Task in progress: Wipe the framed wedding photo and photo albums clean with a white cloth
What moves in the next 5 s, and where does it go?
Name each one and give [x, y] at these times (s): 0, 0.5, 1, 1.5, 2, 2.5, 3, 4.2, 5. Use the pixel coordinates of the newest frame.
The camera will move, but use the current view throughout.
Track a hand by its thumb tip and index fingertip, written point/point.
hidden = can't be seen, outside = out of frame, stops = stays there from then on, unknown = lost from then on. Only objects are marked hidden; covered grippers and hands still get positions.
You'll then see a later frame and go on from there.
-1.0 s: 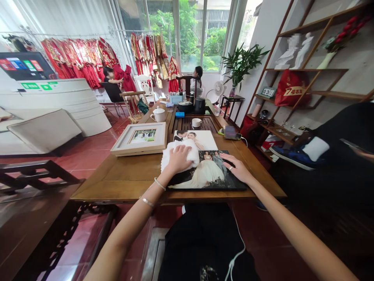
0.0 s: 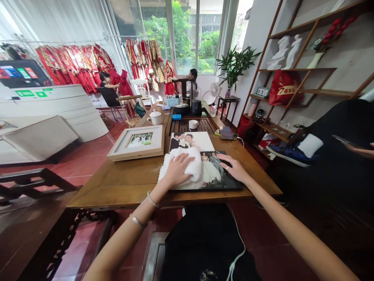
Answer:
white cloth: [182, 165] [184, 158] [183, 186] [192, 165] [195, 165] [209, 179] [208, 172] [198, 172] [177, 156]
left hand: [189, 175]/[194, 159] [192, 168]/[195, 153] [190, 205]/[199, 179] [201, 174]/[204, 158] [207, 177]/[208, 159] [226, 195]/[221, 170] [228, 183]/[218, 163] [208, 188]/[213, 169] [186, 162]/[186, 149]

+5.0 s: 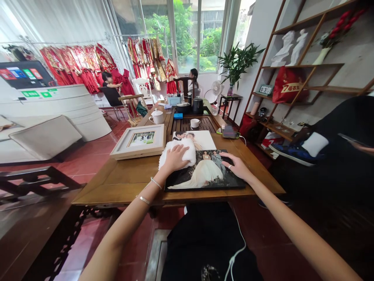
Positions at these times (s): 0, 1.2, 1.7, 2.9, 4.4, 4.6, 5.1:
white cloth: [178, 155] [182, 154] [190, 175] [196, 159] [210, 167] [215, 176] [214, 181]
left hand: [188, 160]/[188, 148] [191, 159]/[192, 148] [202, 190]/[202, 168] [209, 167]/[207, 152] [226, 177]/[218, 159] [235, 192]/[226, 168] [231, 201]/[227, 173]

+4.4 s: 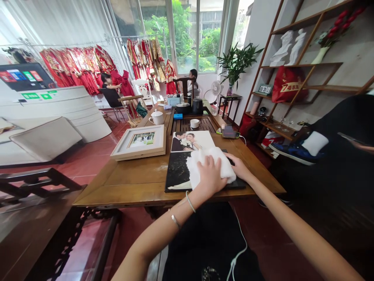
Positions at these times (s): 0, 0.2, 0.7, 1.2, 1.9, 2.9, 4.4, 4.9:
white cloth: [210, 167] [215, 176] [215, 181] [204, 154] [204, 164] [181, 155] [181, 155] [187, 179]
left hand: [227, 177]/[219, 159] [236, 192]/[226, 168] [232, 200]/[227, 173] [213, 161]/[214, 149] [210, 179]/[218, 163] [189, 162]/[191, 150] [191, 162]/[190, 149] [199, 194]/[199, 171]

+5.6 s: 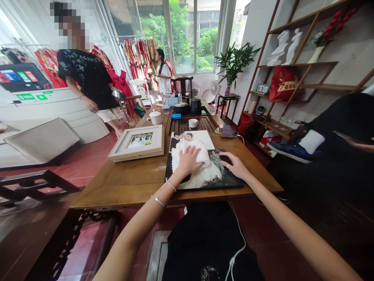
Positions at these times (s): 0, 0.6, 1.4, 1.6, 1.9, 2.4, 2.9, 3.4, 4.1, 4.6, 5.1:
white cloth: [191, 156] [208, 183] [206, 161] [210, 167] [214, 183] [195, 158] [204, 152] [202, 168] [183, 161] [177, 160] [183, 182]
left hand: [203, 162]/[200, 150] [222, 203]/[223, 176] [222, 168]/[215, 153] [229, 176]/[220, 159] [231, 201]/[227, 175] [205, 167]/[207, 154] [214, 159]/[218, 149] [207, 185]/[219, 170] [190, 172]/[196, 157] [185, 170]/[188, 155] [191, 199]/[200, 177]

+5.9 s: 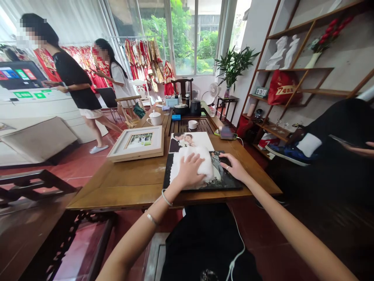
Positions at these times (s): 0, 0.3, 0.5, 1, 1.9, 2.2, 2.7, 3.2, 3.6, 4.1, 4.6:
white cloth: [192, 165] [199, 181] [203, 175] [202, 155] [181, 180] [181, 162] [214, 180] [189, 172] [181, 156] [177, 184] [175, 158]
left hand: [204, 176]/[204, 160] [212, 199]/[214, 176] [216, 191]/[218, 171] [212, 165]/[214, 152] [190, 195]/[196, 175] [193, 170]/[192, 157] [231, 199]/[228, 177] [200, 186]/[201, 167] [190, 166]/[191, 153] [187, 202]/[194, 179] [184, 168]/[186, 155]

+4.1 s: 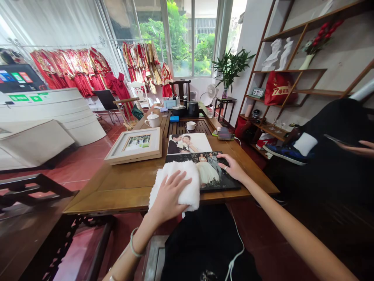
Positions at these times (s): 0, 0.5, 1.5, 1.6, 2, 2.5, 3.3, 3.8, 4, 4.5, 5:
white cloth: [176, 186] [174, 159] [168, 184] [168, 184] [147, 186] [138, 188] [141, 188] [166, 177] [169, 181] [165, 178] [165, 175]
dark wedding photo board with white back: [201, 172] [201, 172] [202, 171] [202, 172] [202, 172] [201, 183] [233, 160] [219, 175] [213, 176] [206, 178] [204, 178]
left hand: [185, 203]/[192, 181] [183, 170]/[185, 156] [175, 201]/[182, 179] [174, 201]/[181, 179] [152, 194]/[158, 177] [146, 194]/[150, 178] [156, 205]/[155, 181] [163, 190]/[166, 172] [173, 195]/[179, 174] [169, 193]/[176, 174] [169, 187]/[174, 169]
right hand: [218, 163]/[217, 158] [219, 163]/[217, 157] [206, 197]/[187, 186] [205, 197]/[185, 188] [188, 199]/[179, 182] [192, 202]/[181, 197] [254, 161]/[260, 156] [237, 176]/[240, 172] [227, 180]/[231, 174] [222, 194]/[223, 205] [231, 195]/[233, 188]

